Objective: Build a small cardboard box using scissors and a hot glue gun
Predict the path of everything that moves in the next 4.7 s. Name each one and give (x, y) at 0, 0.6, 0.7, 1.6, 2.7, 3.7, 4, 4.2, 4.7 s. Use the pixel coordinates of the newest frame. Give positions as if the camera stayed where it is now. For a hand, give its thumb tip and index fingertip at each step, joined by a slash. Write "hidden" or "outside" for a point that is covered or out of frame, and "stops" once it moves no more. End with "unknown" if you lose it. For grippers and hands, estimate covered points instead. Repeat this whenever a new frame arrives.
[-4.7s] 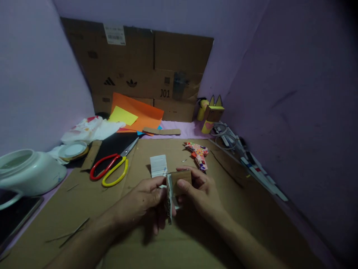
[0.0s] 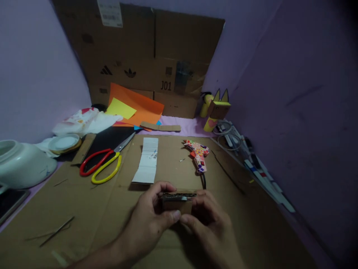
folded brown and white cardboard piece with red print: (177, 203) (179, 205) (179, 205) (171, 190) (176, 197) (178, 203) (172, 203) (177, 209) (171, 214)
left hand: (182, 212)/(174, 193) (186, 215)/(186, 198) (186, 216)/(189, 199) (176, 194)/(173, 192) (177, 198)/(177, 182) (175, 197)/(176, 178) (175, 196)/(174, 186) (177, 207)/(180, 194) (171, 201)/(172, 198)
right hand: (183, 214)/(187, 212) (180, 217)/(190, 213) (180, 218)/(192, 215) (171, 197)/(175, 202) (178, 202)/(180, 191) (178, 206)/(181, 183) (175, 206)/(176, 184) (174, 203)/(173, 190) (167, 233)/(169, 210)

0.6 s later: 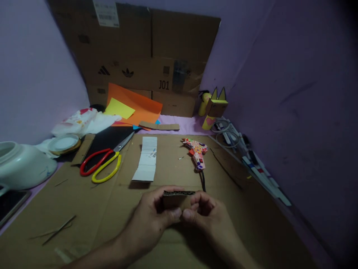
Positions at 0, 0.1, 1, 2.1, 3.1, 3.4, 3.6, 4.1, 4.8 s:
folded brown and white cardboard piece with red print: (178, 201) (179, 201) (170, 187) (176, 194) (177, 199) (172, 199) (176, 205) (170, 210) (160, 181)
left hand: (185, 210)/(185, 194) (185, 211)/(188, 195) (175, 191)/(172, 189) (176, 194)/(176, 179) (174, 193)/(175, 175) (174, 193)/(173, 183) (176, 203)/(179, 190) (171, 198)/(171, 194) (159, 192)/(162, 180)
right hand: (179, 213)/(189, 209) (179, 213)/(191, 211) (170, 193)/(174, 198) (177, 198)/(179, 188) (177, 202)/(180, 180) (174, 202)/(175, 181) (173, 199)/(173, 187) (167, 227)/(169, 206) (169, 203)/(156, 209)

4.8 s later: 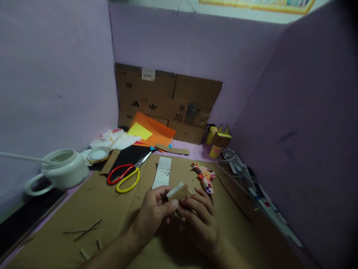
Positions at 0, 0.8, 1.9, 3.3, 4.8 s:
folded brown and white cardboard piece with red print: (179, 194) (180, 203) (188, 197) (187, 196) (202, 192)
scissors with red and yellow handles: (135, 167) (135, 167) (135, 167) (123, 157) (162, 194)
left hand: (181, 202)/(180, 195) (179, 206)/(187, 200) (155, 190)/(153, 178) (135, 170)/(128, 161) (166, 196)/(169, 182)
right hand: (185, 217)/(176, 218) (189, 200)/(178, 193) (191, 193)/(188, 190) (187, 195)/(184, 190) (203, 193)/(199, 190)

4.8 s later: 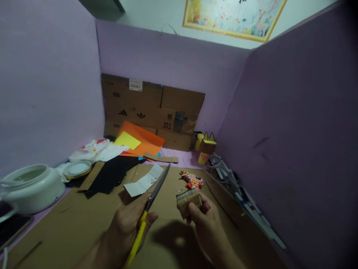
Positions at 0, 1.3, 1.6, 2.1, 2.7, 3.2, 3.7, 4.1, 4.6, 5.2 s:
folded brown and white cardboard piece with red print: (189, 203) (170, 225) (162, 229) (164, 216) (164, 212) (162, 217) (163, 213) (166, 224) (172, 245) (170, 252)
scissors with red and yellow handles: (147, 210) (115, 192) stops
left hand: (152, 211)/(155, 195) (132, 192)/(132, 188) (163, 216)/(162, 212) (162, 210)/(161, 206) (161, 206)/(165, 200) (165, 226)/(169, 198) (153, 213)/(163, 193) (160, 240)/(167, 206) (170, 236)/(171, 219) (169, 227)/(168, 224)
right hand: (189, 204)/(185, 201) (171, 233)/(173, 222) (172, 235)/(162, 220) (162, 233)/(166, 199) (166, 227)/(169, 197) (161, 233)/(164, 198) (164, 229)/(172, 199) (174, 227)/(178, 214) (178, 237)/(188, 235) (178, 221)/(180, 225)

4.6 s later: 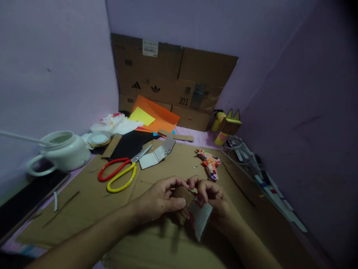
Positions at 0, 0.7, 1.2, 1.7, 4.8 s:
folded brown and white cardboard piece with red print: (190, 211) (189, 216) (205, 251) (179, 202) (225, 196)
left hand: (190, 203)/(188, 190) (188, 196)/(185, 193) (198, 265)/(208, 215) unknown
right hand: (196, 205)/(206, 205) (197, 192)/(199, 196) (189, 181)/(189, 179) (194, 179)/(192, 178) (215, 197)/(232, 209)

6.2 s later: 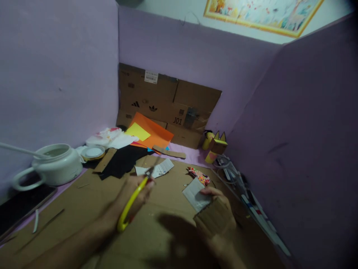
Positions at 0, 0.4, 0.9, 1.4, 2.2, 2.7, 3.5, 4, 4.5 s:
folded brown and white cardboard piece with red print: (207, 207) (198, 197) (178, 209) (177, 208) (176, 219) (177, 212) (178, 208) (176, 206) (182, 203)
scissors with red and yellow handles: (146, 179) (126, 169) stops
left hand: (151, 180)/(149, 191) (124, 177)/(124, 171) (180, 206)/(178, 198) (169, 204)/(177, 200) (166, 209)/(183, 207) (178, 210)/(175, 210) (180, 206)/(172, 206) (178, 206)/(168, 210) (176, 202)/(174, 190)
right hand: (192, 211)/(206, 204) (205, 235)/(194, 201) (177, 241)/(180, 227) (175, 216)/(177, 195) (179, 212)/(175, 203) (173, 216)/(174, 198) (180, 210)/(178, 199) (178, 207)/(176, 194) (180, 208)/(182, 191)

